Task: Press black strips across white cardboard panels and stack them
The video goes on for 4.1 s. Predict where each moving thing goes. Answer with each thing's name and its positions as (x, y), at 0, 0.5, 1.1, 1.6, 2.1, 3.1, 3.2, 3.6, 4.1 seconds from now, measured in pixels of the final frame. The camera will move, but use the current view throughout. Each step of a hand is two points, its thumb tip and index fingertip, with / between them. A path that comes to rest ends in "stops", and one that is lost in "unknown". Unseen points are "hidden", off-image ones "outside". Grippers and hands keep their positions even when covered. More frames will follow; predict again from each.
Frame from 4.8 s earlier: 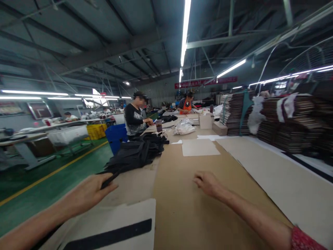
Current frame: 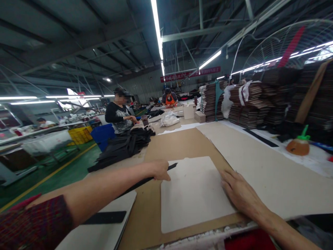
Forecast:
bunch of black strips: (156, 203) (173, 230) (175, 235) (176, 231) (155, 213) (161, 206) stops
black strip: hidden hidden (192, 203) (199, 239) (194, 207) (193, 195) stops
right hand: (224, 181)/(218, 174) (204, 191)/(197, 181) (199, 200)/(200, 206) (214, 226)/(219, 241) (227, 194)/(228, 193) (221, 182)/(222, 183) stops

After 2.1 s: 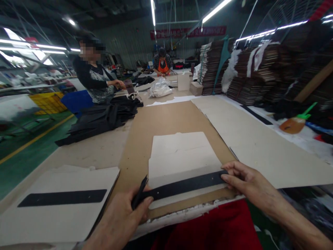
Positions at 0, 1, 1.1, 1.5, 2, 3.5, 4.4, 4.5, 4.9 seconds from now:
bunch of black strips: (139, 194) (147, 184) (146, 184) (147, 184) (147, 183) (159, 207) (155, 175) stops
black strip: (185, 185) (183, 172) (183, 172) (182, 172) (182, 172) (190, 176) (188, 171) stops
left hand: (152, 195)/(151, 193) (155, 182)/(154, 177) (155, 182)/(154, 177) (154, 181)/(153, 177) (155, 181)/(154, 177) (158, 202)/(166, 192) (156, 178)/(156, 177) stops
right hand: (221, 174)/(221, 170) (214, 159)/(214, 159) (214, 159)/(214, 159) (214, 160)/(214, 160) (214, 160)/(213, 159) (214, 164)/(214, 164) stops

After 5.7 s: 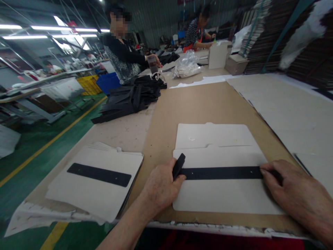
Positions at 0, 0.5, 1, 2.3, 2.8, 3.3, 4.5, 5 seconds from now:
white cardboard panel: (224, 181) (224, 181) (224, 181) (224, 181) (226, 205) (235, 202) (204, 67) (196, 91)
bunch of black strips: (178, 167) (178, 167) (183, 171) (187, 189) (184, 212) (121, 201) (139, 82) (154, 108)
black strip: (221, 173) (220, 173) (223, 173) (221, 171) (217, 192) (221, 192) (205, 66) (195, 90)
left hand: (182, 175)/(179, 168) (181, 176)/(179, 169) (180, 177)/(184, 171) (169, 190)/(187, 171) (180, 239)/(185, 188) (172, 205)/(180, 194) (176, 72)/(182, 72) (178, 100)/(181, 97)
right hand: (263, 171)/(261, 170) (263, 171)/(261, 171) (262, 170)/(259, 170) (271, 189)/(246, 171) (268, 238)/(252, 197) (298, 209)/(255, 195) (235, 70)/(223, 70) (212, 95)/(207, 93)

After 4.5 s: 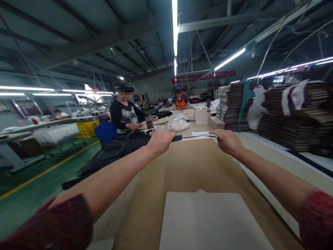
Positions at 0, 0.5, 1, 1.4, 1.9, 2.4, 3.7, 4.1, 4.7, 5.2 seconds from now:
white cardboard panel: (191, 136) (188, 148) (187, 144) (190, 146) stops
white cardboard panel: (209, 226) (209, 226) (209, 226) (209, 226) (213, 240) outside outside stops
bunch of black strips: (133, 148) (146, 165) (149, 157) (147, 155) (154, 192) outside hidden hidden outside outside
black strip: (193, 135) (188, 147) (187, 143) (189, 144) stops
left hand: (168, 140)/(173, 138) (172, 156)/(175, 153) (173, 152)/(175, 148) (175, 159)/(176, 159) unknown
right hand: (218, 139)/(209, 137) (204, 152)/(199, 149) (199, 150)/(198, 144) (213, 159)/(214, 161) (256, 237)/(242, 216) outside unknown

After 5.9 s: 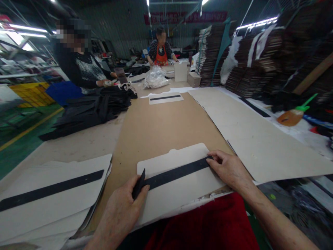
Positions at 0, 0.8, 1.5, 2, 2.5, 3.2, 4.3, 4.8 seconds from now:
white cardboard panel: (178, 179) (178, 179) (178, 179) (178, 179) (178, 179) (178, 179) (178, 179) (177, 173)
bunch of black strips: (139, 185) (141, 184) (145, 190) (147, 182) (148, 181) (152, 186) (103, 234) (81, 216)
left hand: (146, 184)/(145, 180) (146, 184)/(145, 179) (146, 194)/(147, 195) (147, 187)/(147, 188) (148, 187)/(146, 184) (144, 194)/(151, 186) (139, 203)/(157, 180) unknown
right hand: (209, 158)/(207, 156) (208, 159)/(207, 155) (209, 162)/(210, 160) (209, 162)/(209, 161) (209, 163)/(210, 161) (213, 165)/(205, 161) (216, 173)/(200, 163) unknown

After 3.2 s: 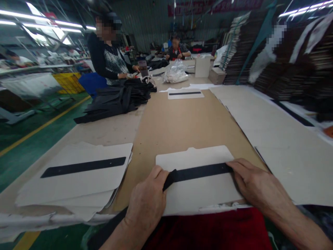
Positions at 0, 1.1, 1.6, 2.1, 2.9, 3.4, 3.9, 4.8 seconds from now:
white cardboard panel: (198, 179) (198, 179) (200, 173) (203, 164) (183, 86) (182, 93) (185, 94) (185, 94)
white cardboard panel: (302, 174) (302, 174) (302, 174) (302, 174) (302, 174) (302, 174) (302, 174) (314, 187)
bunch of black strips: (169, 181) (124, 215) (108, 195) (89, 171) (148, 95) (147, 106) (156, 121) (198, 190)
black strip: (199, 172) (198, 171) (199, 168) (200, 164) (183, 86) (181, 93) (184, 93) (184, 93)
left hand: (161, 186)/(168, 180) (156, 193)/(173, 175) unknown
right hand: (237, 170)/(226, 165) (239, 180)/(220, 166) unknown

